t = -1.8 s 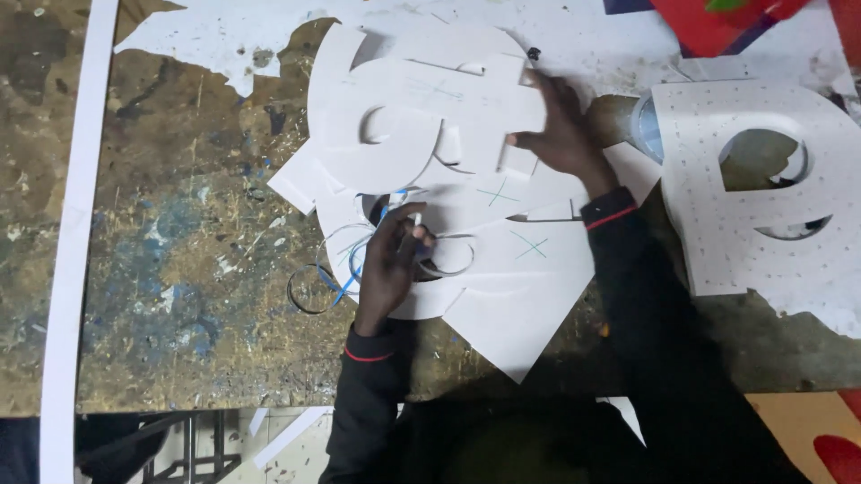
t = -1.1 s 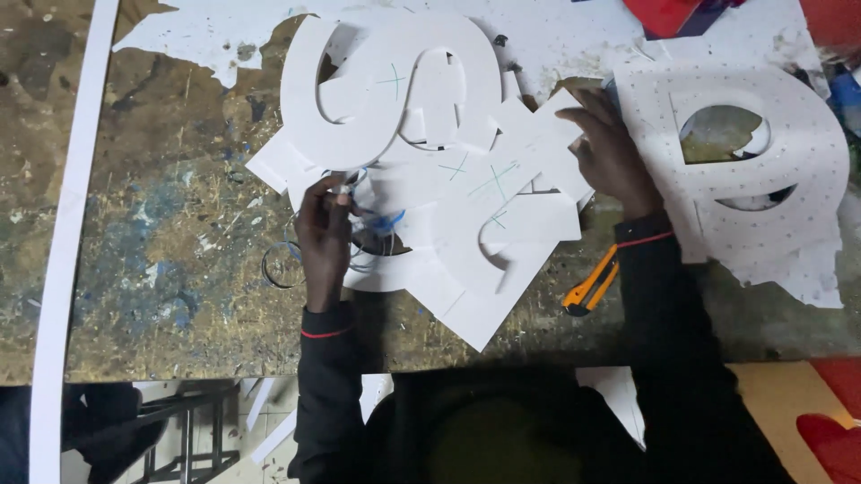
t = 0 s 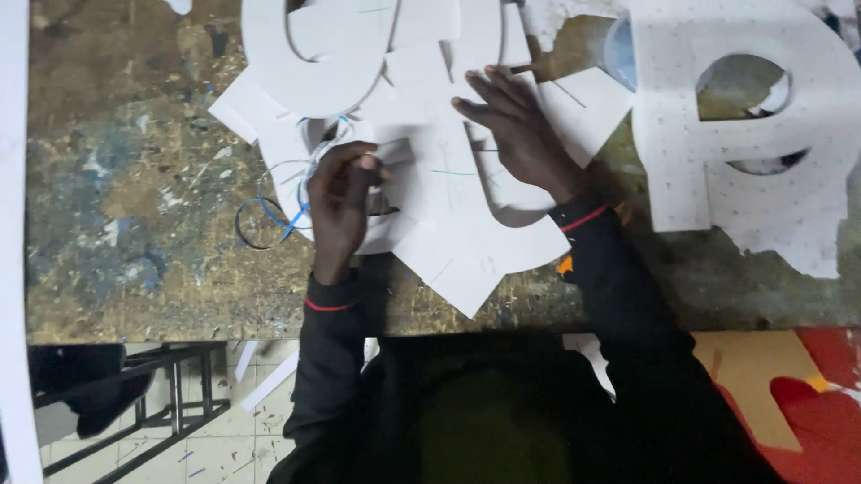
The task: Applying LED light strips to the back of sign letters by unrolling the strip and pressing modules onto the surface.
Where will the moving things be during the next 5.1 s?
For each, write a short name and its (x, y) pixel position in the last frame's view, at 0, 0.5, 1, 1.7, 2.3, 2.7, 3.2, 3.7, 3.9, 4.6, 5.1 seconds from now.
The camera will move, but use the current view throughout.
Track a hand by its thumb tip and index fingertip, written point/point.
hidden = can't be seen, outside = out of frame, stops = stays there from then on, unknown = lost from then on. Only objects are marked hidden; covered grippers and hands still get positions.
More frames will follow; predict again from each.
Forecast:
white cut-out letter t: (445, 153) (458, 135) (416, 132) (416, 132) (416, 132) (416, 132) (416, 132) (441, 150) (420, 140) stops
LED strip with blue backing: (307, 191) (325, 186) (323, 194) (334, 190) (332, 192) (335, 191) (332, 194) (329, 195) (328, 195) (326, 191) (312, 194)
left hand: (368, 155)/(373, 150) (424, 114)/(431, 115) (427, 121)/(430, 113) (461, 193)/(457, 136) (445, 233)/(452, 229) (425, 218)/(433, 210) (476, 220)/(471, 189) (490, 234)/(488, 202) (520, 238)/(523, 200) (452, 199)/(460, 198) (390, 111)/(390, 128)
right hand: (512, 125)/(456, 103) (431, 269)/(442, 203) (589, 227)/(607, 184) (476, 185)/(468, 175) (599, 154)/(610, 147) (624, 157)/(635, 121) (676, 158)/(688, 137) (780, 254)/(782, 183) (642, 202)/(641, 183) (470, 193)/(467, 189) (436, 112)/(434, 77)

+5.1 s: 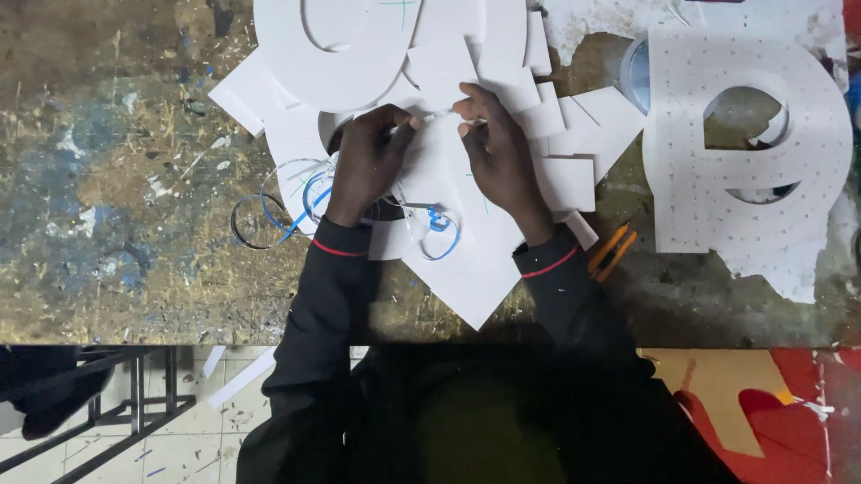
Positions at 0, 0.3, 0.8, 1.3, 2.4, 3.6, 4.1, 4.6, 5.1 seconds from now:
white cut-out letter t: (457, 159) (457, 159) (457, 159) (457, 159) (457, 159) (507, 142) (495, 135) (504, 136) (504, 136)
left hand: (416, 117)/(411, 133) (417, 121)/(419, 134) (412, 125)/(417, 136) (413, 127)/(414, 138) (407, 141)/(395, 141) (456, 177)/(461, 176) (456, 165)/(459, 166) (460, 161)/(460, 158) (456, 156)/(457, 153)
right hand: (465, 122)/(464, 85) (468, 123)/(457, 102) (463, 130)/(448, 120) (461, 135)/(439, 130) (452, 148)/(422, 133) (478, 172)/(464, 167) (478, 172)/(469, 170) (482, 173)/(471, 172) (484, 177)/(468, 176)

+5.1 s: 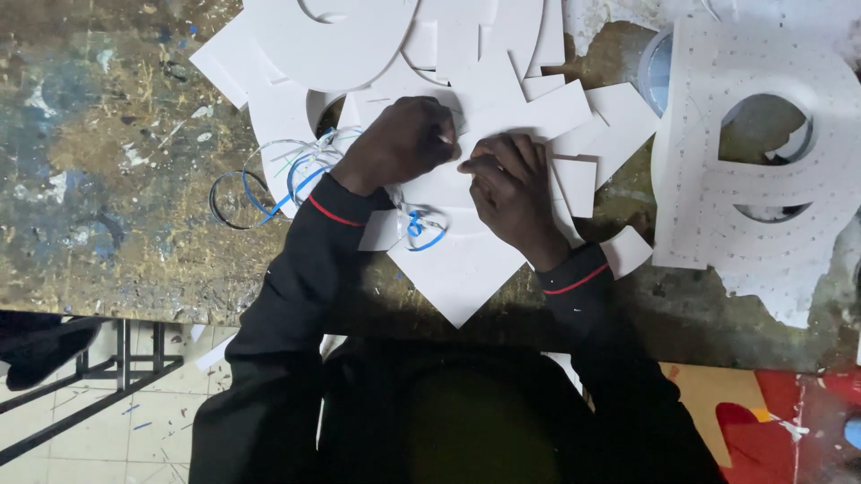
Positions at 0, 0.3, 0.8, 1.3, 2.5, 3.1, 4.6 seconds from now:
LED strip with blue backing: (307, 177) (300, 177) (304, 179) (304, 179) (383, 210) (373, 209) (387, 213)
left hand: (451, 149)/(453, 146) (441, 136)/(445, 127) (454, 132)/(467, 122) (460, 137)/(470, 137) (470, 131)/(479, 136) (471, 133)/(485, 138) (475, 126)/(532, 81)
right hand: (478, 175)/(461, 172) (478, 174)/(459, 166) (480, 178)/(457, 163) (480, 177)/(458, 169) (476, 174)/(464, 156) (479, 177)/(455, 163) (467, 183)/(453, 152)

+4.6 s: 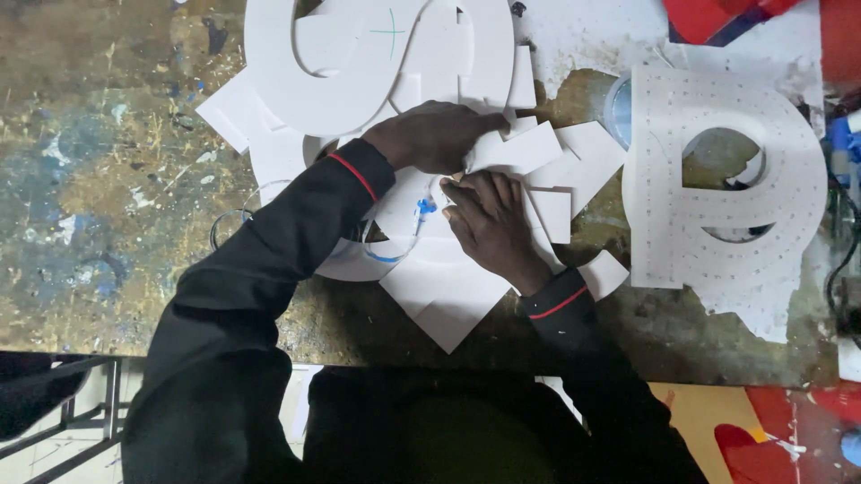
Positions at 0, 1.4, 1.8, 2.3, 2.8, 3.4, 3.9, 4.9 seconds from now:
white cut-out letter t: (484, 175) (490, 193) stops
LED strip with blue backing: (377, 242) (303, 211) (300, 210) (297, 212) (297, 211) (291, 215) (295, 219) (306, 213)
left hand: (457, 161)/(506, 121) (414, 188)/(432, 192) (417, 191)/(427, 189) (411, 172)/(404, 169) (411, 170)/(401, 171) (406, 172)/(397, 168) (406, 166)/(394, 170) (407, 166)/(401, 167)
right hand: (451, 212)/(437, 185) (451, 201)/(452, 191) (453, 199)/(450, 199) (464, 205)/(448, 199) (460, 204)/(454, 207) (449, 204)/(435, 197) (459, 211)/(430, 191) (460, 205)/(448, 201)

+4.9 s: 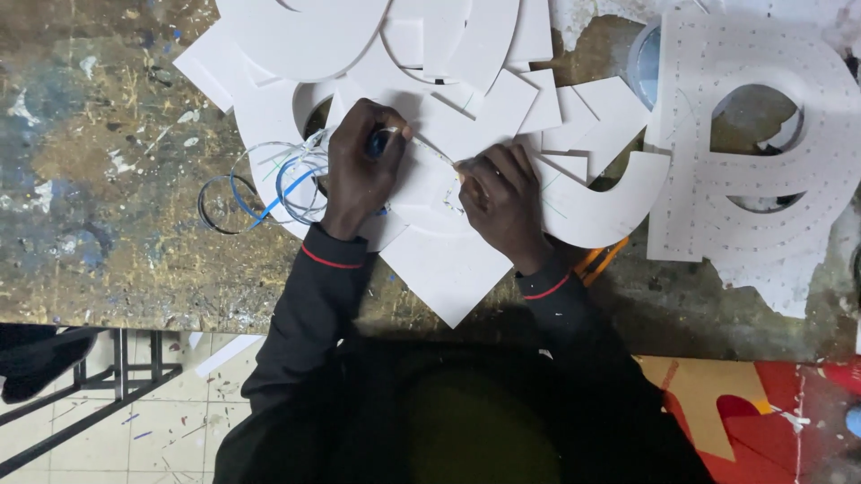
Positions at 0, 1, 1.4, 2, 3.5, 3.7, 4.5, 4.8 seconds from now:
white cut-out letter t: (500, 151) (500, 151) (503, 161) (557, 139) (564, 148) stops
LED strip with blue backing: (299, 181) (286, 185) (287, 187) (309, 183) (327, 179) (327, 179) (314, 184) (310, 186)
left hand: (408, 127)/(402, 128) (400, 133)/(395, 125) (405, 154)/(403, 143) (456, 194)/(454, 180) (487, 173)/(477, 164) (488, 170)/(478, 163) (453, 192)/(458, 182) (453, 193)/(457, 183)
right hand: (468, 172)/(454, 166) (460, 177)/(423, 153) (455, 151)/(434, 140) (510, 160)/(499, 140) (513, 190)/(512, 183) (514, 190)/(511, 182) (512, 194)/(498, 186) (512, 201)/(484, 190)

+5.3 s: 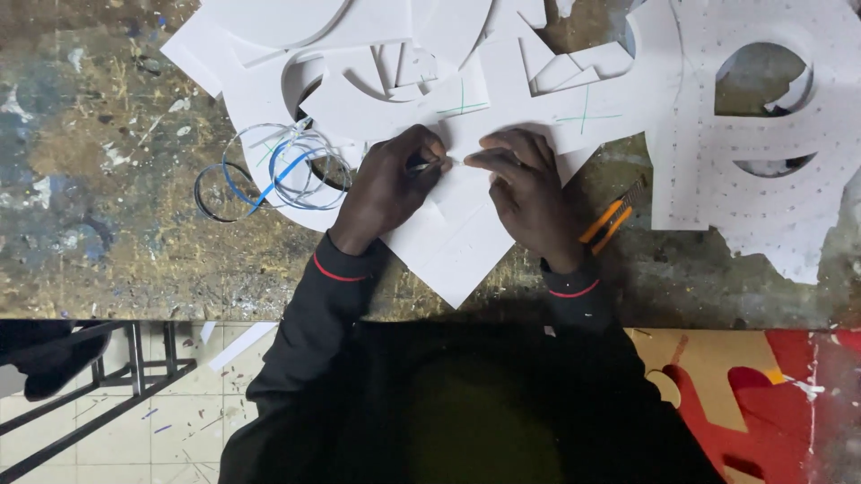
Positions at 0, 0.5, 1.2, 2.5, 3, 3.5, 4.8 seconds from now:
white cut-out letter t: (560, 118) (560, 118) (560, 118) (560, 118) (560, 118) (560, 118) (530, 68)
LED strip with blue backing: (293, 168) (293, 166) (290, 166) (287, 162) (286, 157) (273, 163) (302, 175)
left hand: (441, 168)/(446, 156) (441, 155)/(452, 153) (458, 145)/(468, 141) (461, 133)/(456, 112) (455, 114)/(458, 105) (411, 29)/(396, 9) (461, 191)/(466, 176)
right hand: (495, 174)/(465, 162) (476, 167)/(461, 164) (485, 170)/(465, 170) (479, 162)/(464, 161) (485, 168)/(461, 143) (491, 174)/(456, 142) (548, 167)/(546, 110)

